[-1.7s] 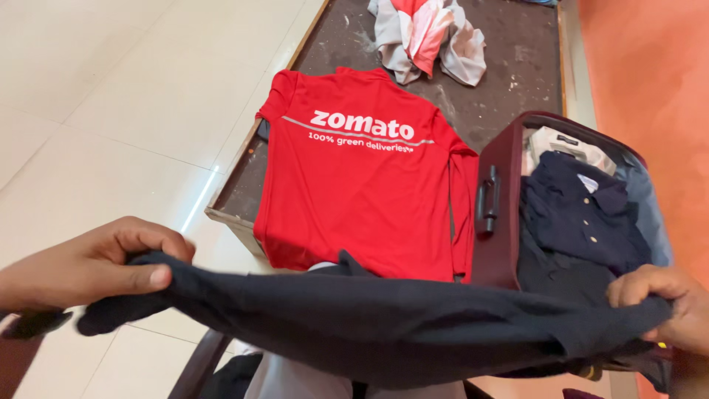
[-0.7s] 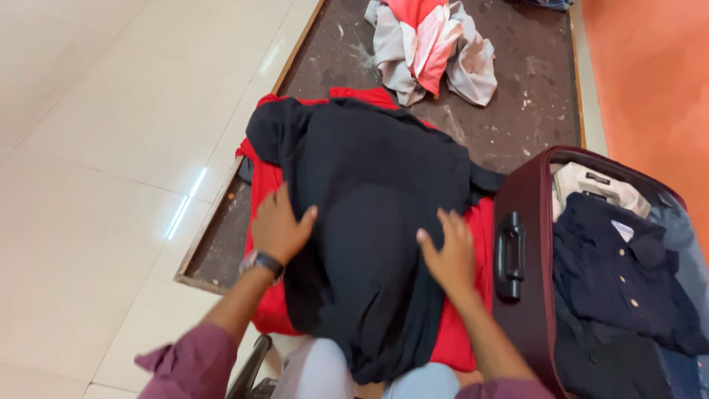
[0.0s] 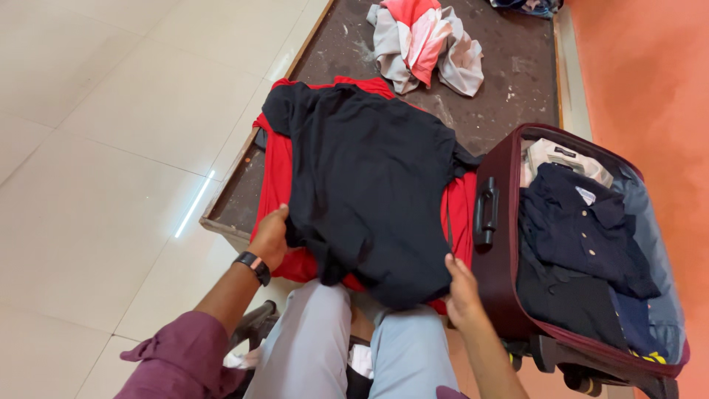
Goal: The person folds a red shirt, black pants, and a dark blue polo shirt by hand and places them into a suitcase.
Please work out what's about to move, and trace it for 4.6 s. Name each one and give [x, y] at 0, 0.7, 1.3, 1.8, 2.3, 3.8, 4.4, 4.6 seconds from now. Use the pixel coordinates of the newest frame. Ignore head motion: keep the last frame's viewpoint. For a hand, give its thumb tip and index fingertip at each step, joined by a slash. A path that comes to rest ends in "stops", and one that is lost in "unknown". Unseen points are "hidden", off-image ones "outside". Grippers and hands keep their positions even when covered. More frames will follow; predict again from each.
black t-shirt: [371, 188] [356, 214] [355, 199] [355, 199] [355, 199] [357, 189] stops
left hand: [287, 204]/[300, 208] [253, 272]/[255, 251] [392, 364]/[400, 354] [375, 368]/[392, 356] [387, 362]/[381, 363] [358, 319]/[356, 316] [344, 284]/[334, 276] [353, 278]/[334, 274]
right hand: [447, 256]/[438, 253] [466, 311]/[459, 302] outside/[349, 341] outside/[330, 354] [375, 348]/[379, 315] [417, 300]/[425, 293] stops

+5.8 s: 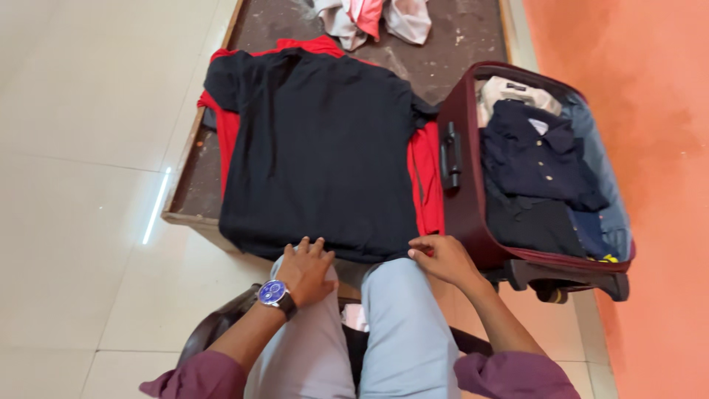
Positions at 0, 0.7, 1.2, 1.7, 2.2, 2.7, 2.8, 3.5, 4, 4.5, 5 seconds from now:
dark blue polo shirt: [539, 157] [539, 157] [539, 157] [535, 159] [537, 160] [534, 159] [533, 160] [553, 148] [570, 155] [372, 295] [363, 199]
left hand: [334, 284]/[331, 251] [370, 261]/[362, 229] [395, 238]/[382, 207] [394, 237]/[382, 206] [393, 237]/[382, 206] [394, 236]/[382, 207] [394, 236]/[382, 206] [393, 236]/[382, 207] [418, 237]/[405, 213] [331, 279]/[345, 279] [315, 204]/[319, 183]
right hand: [411, 253]/[411, 242] [474, 219]/[481, 198] [484, 183]/[485, 195] [490, 174]/[505, 171] [518, 166]/[522, 165] [491, 178]/[508, 161] [498, 178]/[506, 167] [544, 157]/[560, 149] [644, 137]/[612, 128] [438, 281]/[421, 275] [429, 224]/[420, 200]

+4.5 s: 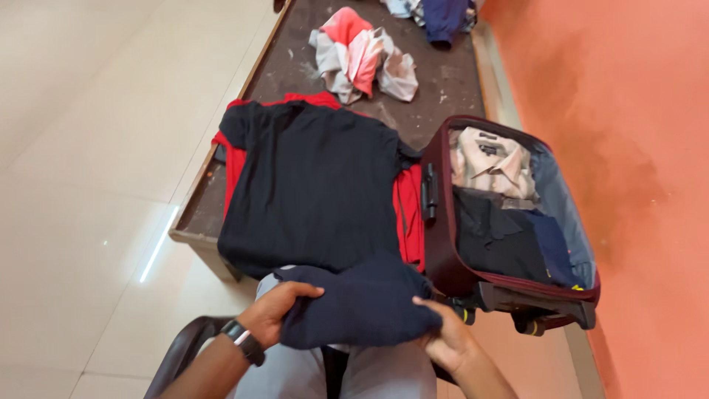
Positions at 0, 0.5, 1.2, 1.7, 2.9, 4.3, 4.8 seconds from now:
dark blue polo shirt: [357, 305] [352, 219] [336, 215] [346, 223] [341, 257] [344, 269] [341, 304]
left hand: [320, 290]/[333, 292] [309, 221]/[314, 204] [295, 204]/[279, 187] [324, 195]/[315, 175] [298, 333]/[309, 324] [303, 278]/[297, 271] outside
right hand: [419, 298]/[405, 294] [411, 244]/[404, 224] [387, 259]/[400, 244] [394, 259]/[400, 248] [402, 316]/[411, 285] [400, 284]/[407, 275] outside

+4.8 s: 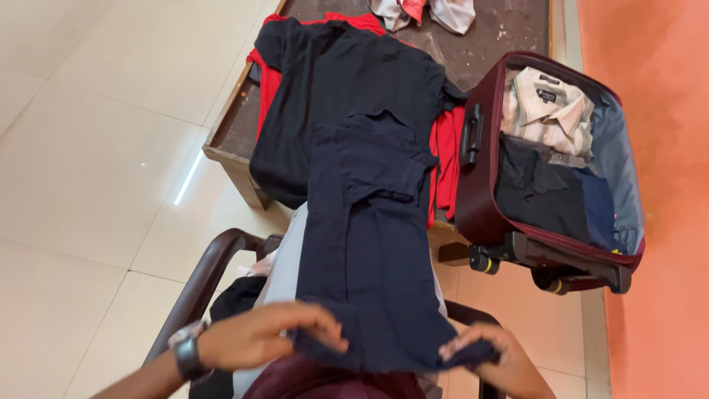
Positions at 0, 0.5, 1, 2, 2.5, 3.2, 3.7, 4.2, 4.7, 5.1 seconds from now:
dark blue polo shirt: [369, 238] [366, 260] [366, 260] [367, 238] [342, 237] [332, 229] [338, 231] stops
left hand: [284, 352]/[333, 337] [326, 362]/[327, 360] [363, 234]/[365, 224] [390, 174]/[395, 160] [219, 120]/[219, 115] [268, 151]/[243, 126] [324, 295]/[325, 242] [331, 290]/[330, 240] stops
right hand: [472, 370]/[459, 348] [451, 379]/[429, 341] [306, 389]/[301, 361] [319, 362]/[308, 361] [243, 378]/[235, 367] [363, 298]/[363, 266] [375, 291]/[370, 262] [378, 286]/[373, 269] [392, 272]/[376, 258] [389, 281]/[377, 262]

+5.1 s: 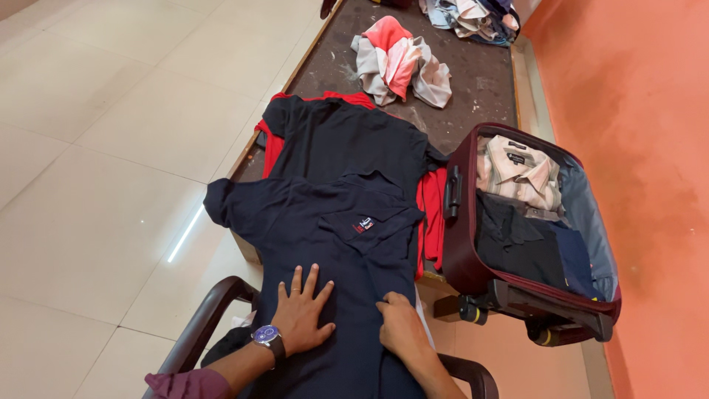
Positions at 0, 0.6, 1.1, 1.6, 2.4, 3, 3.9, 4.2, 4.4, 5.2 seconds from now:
dark blue polo shirt: [341, 277] [338, 276] [341, 270] [343, 270] [345, 270] [349, 271] [362, 277] stops
left hand: [331, 328]/[329, 281] [346, 272]/[341, 233] [347, 230]/[338, 214] [336, 221]/[331, 219] [328, 214]/[320, 204] [423, 138]/[423, 134] [306, 330]/[321, 292] [312, 302]/[309, 262] [317, 305]/[307, 262] [328, 294]/[335, 278]
right hand: [390, 321]/[378, 303] [385, 320]/[375, 299] [387, 324]/[377, 296] [388, 335]/[378, 299] [416, 355]/[416, 346] [415, 374]/[419, 367] [442, 370]/[450, 353] [419, 315]/[429, 293] [385, 307]/[407, 279] [381, 311]/[398, 283]

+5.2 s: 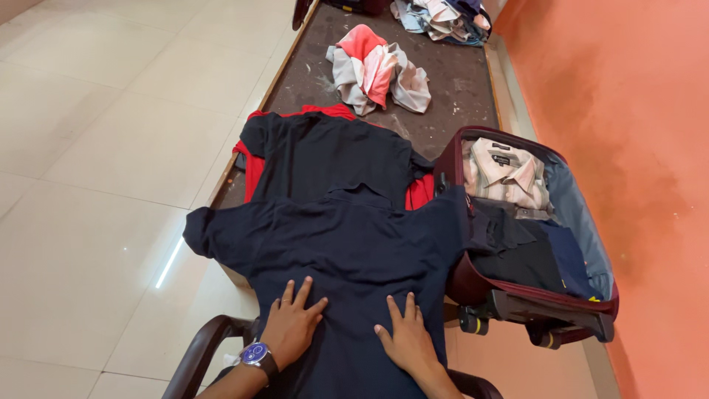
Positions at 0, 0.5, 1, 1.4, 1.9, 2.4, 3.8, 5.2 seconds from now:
dark blue polo shirt: [349, 290] [348, 291] [348, 293] [335, 295] [336, 305] [353, 311] [367, 320] [346, 344]
left hand: [319, 317]/[326, 299] [317, 308]/[317, 310] [324, 313]/[313, 290] [304, 300]/[285, 267] [290, 272]/[286, 276] [346, 398]/[370, 379] [344, 373]/[359, 357] [330, 312]/[331, 296]
right hand: [377, 328]/[392, 296] [377, 324]/[384, 299] [384, 315]/[388, 308] [387, 305]/[392, 306] [376, 305]/[386, 306] [354, 340]/[361, 310] [375, 310]/[350, 309] outside/[365, 372]

